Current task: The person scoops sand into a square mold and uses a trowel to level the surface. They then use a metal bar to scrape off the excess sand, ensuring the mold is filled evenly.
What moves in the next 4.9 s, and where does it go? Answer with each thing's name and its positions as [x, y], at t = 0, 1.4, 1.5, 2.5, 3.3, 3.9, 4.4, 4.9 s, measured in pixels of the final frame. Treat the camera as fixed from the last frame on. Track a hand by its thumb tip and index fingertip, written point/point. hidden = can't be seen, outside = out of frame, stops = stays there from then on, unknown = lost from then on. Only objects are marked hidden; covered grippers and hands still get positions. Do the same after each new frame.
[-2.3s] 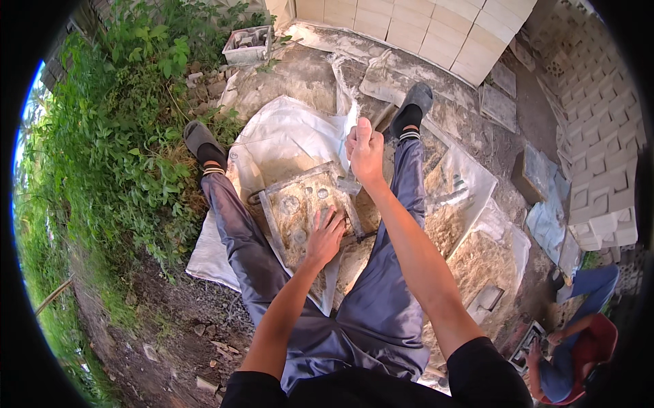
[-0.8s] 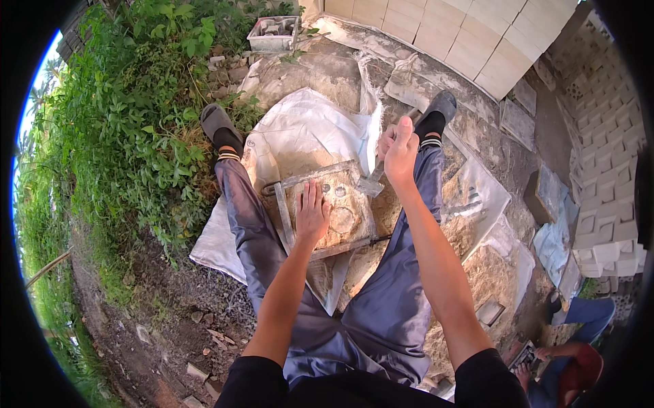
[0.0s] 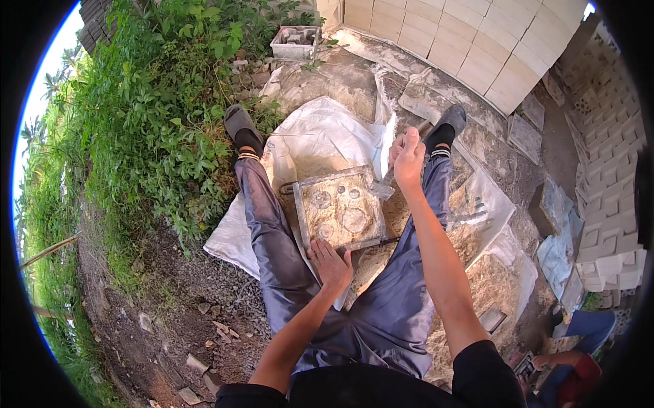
metal bar tamping tool: [389, 176] hidden hidden [390, 176] [369, 229] [365, 226] [375, 228] [375, 227]
left hand: [347, 251]/[323, 239] [391, 226]/[373, 202] [390, 224]/[373, 201] [359, 246]/[342, 227] [341, 246]/[308, 215] [340, 241]/[309, 216] stops

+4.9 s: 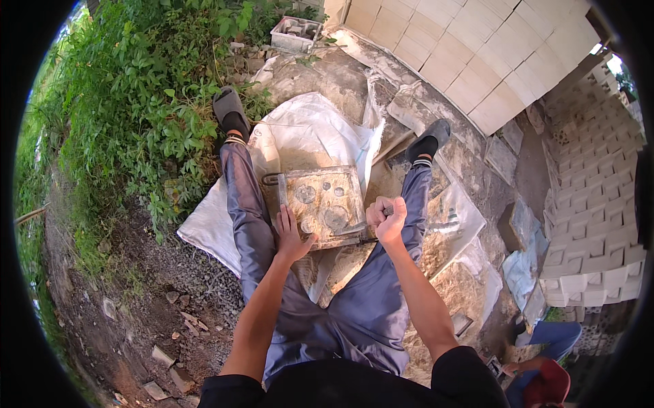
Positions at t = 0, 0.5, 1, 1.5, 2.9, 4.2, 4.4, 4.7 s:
metal bar tamping tool: [364, 224] [349, 224] [340, 224] [332, 218] [318, 219] [353, 225] [347, 233] [366, 227]
left hand: [315, 235]/[288, 207] [305, 233]/[287, 207] [281, 214]/[286, 214] [285, 211]/[288, 210] [284, 212]/[287, 210] [281, 212]/[285, 211] stops
right hand: [404, 199]/[384, 219] [386, 201]/[369, 223] [376, 194]/[361, 219] [374, 182]/[358, 214] [345, 190]/[336, 220] [394, 207]/[374, 229] [372, 216]/[361, 232] [408, 207]/[385, 229]

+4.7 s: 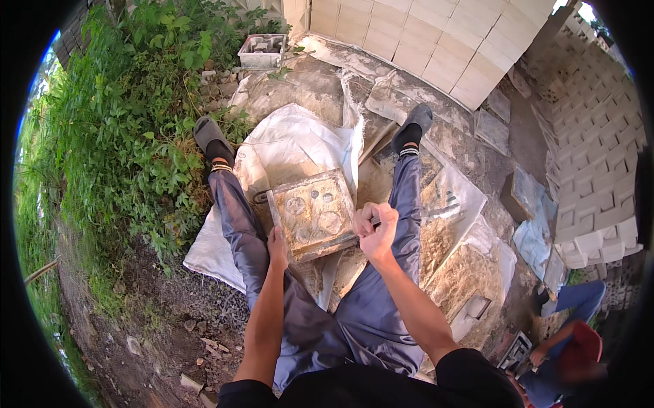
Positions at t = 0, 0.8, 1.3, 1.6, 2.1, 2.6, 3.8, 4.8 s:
metal bar tamping tool: [349, 231] [341, 232] [345, 233] [343, 226] [343, 222] [355, 221] [333, 210] [340, 198]
left hand: [276, 226]/[282, 225] [281, 226]/[285, 225] [298, 241]/[283, 228] [307, 260]/[293, 243] [296, 259]/[296, 257] [315, 242]/[313, 230] [305, 226]/[296, 212] [312, 243]/[306, 228]
right hand: [386, 204]/[370, 230] [381, 212]/[368, 230] [381, 210]/[368, 228] [365, 188]/[355, 214] [364, 179]/[354, 206] [392, 185]/[376, 210] [350, 171]/[345, 200] [344, 163]/[338, 192]

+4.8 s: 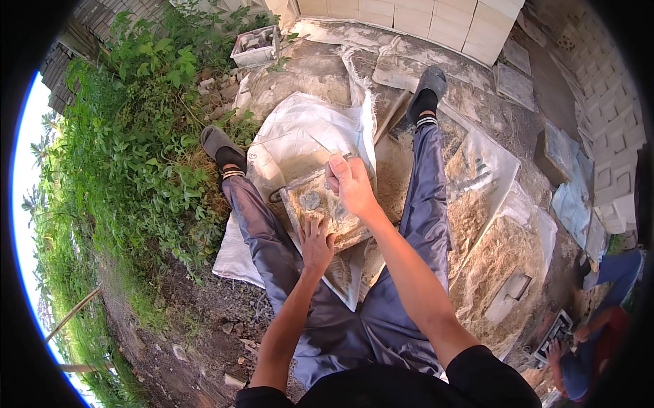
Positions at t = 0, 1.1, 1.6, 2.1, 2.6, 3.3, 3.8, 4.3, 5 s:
metal bar tamping tool: [339, 194] [386, 180] [352, 201] [330, 206] [332, 202] [354, 203] [341, 203] [336, 200] [342, 204]
left hand: [333, 235]/[325, 220] [370, 229]/[367, 211] [331, 244]/[330, 230] [361, 244]/[341, 228] [338, 229]/[321, 213] [338, 195]/[337, 175] [307, 202]/[294, 185] [319, 203]/[317, 185] [334, 235]/[310, 222]
right hand: [335, 154]/[338, 186] [439, 135]/[416, 173] [376, 155]/[367, 188] [334, 155]/[341, 187] [344, 148]/[348, 182] [386, 165]/[378, 195] [358, 158]/[360, 189] stops

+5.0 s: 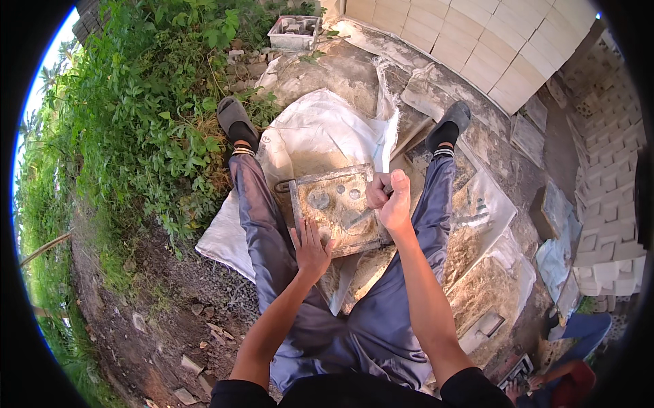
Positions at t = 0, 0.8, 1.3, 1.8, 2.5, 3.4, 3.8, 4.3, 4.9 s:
metal bar tamping tool: [368, 212] [367, 217] [370, 217] [369, 212] [369, 211] [373, 214] [376, 212] [373, 217] [386, 223]
left hand: [333, 240]/[312, 221] [340, 253]/[313, 231] [337, 239]/[325, 218] [347, 239]/[336, 213] [350, 243]/[347, 202] [339, 242]/[342, 194] [346, 237]/[337, 189] [348, 239]/[337, 194] [355, 263]/[340, 229]
right hand: [400, 169]/[386, 200] [402, 171]/[387, 202] [400, 174]/[386, 203] [399, 174]/[386, 204] [399, 171]/[386, 203] [418, 193]/[398, 218] [417, 187]/[397, 213] [410, 192]/[394, 215] [437, 191]/[409, 218]

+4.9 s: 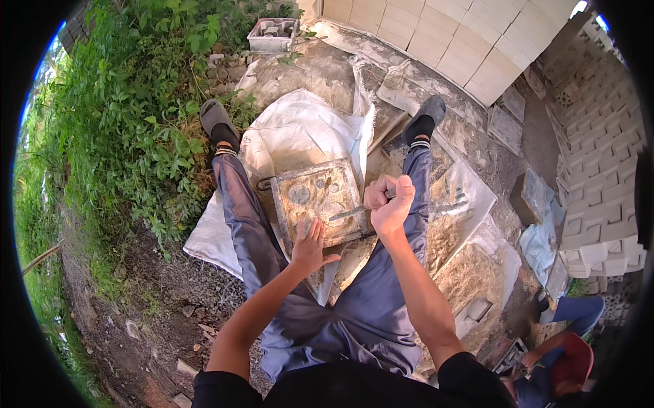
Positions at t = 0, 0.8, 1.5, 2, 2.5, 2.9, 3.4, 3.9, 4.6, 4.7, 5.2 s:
metal bar tamping tool: [362, 208] [356, 221] [340, 219] [314, 222] [310, 222] [300, 224] [295, 229] [288, 235] [285, 238] [285, 230] [283, 229]
left hand: [338, 254]/[322, 222] [326, 259]/[320, 235] [290, 229]/[290, 229] [286, 224]/[289, 226] stops
right hand: [407, 175]/[384, 203] [391, 172]/[375, 204] [372, 183]/[359, 213] [338, 182]/[335, 215] [349, 176]/[338, 214] [340, 181]/[327, 218] [336, 198]/[325, 226] [324, 206]/[320, 233] [298, 209]/[304, 232] [309, 193]/[310, 224] [311, 185]/[309, 222]

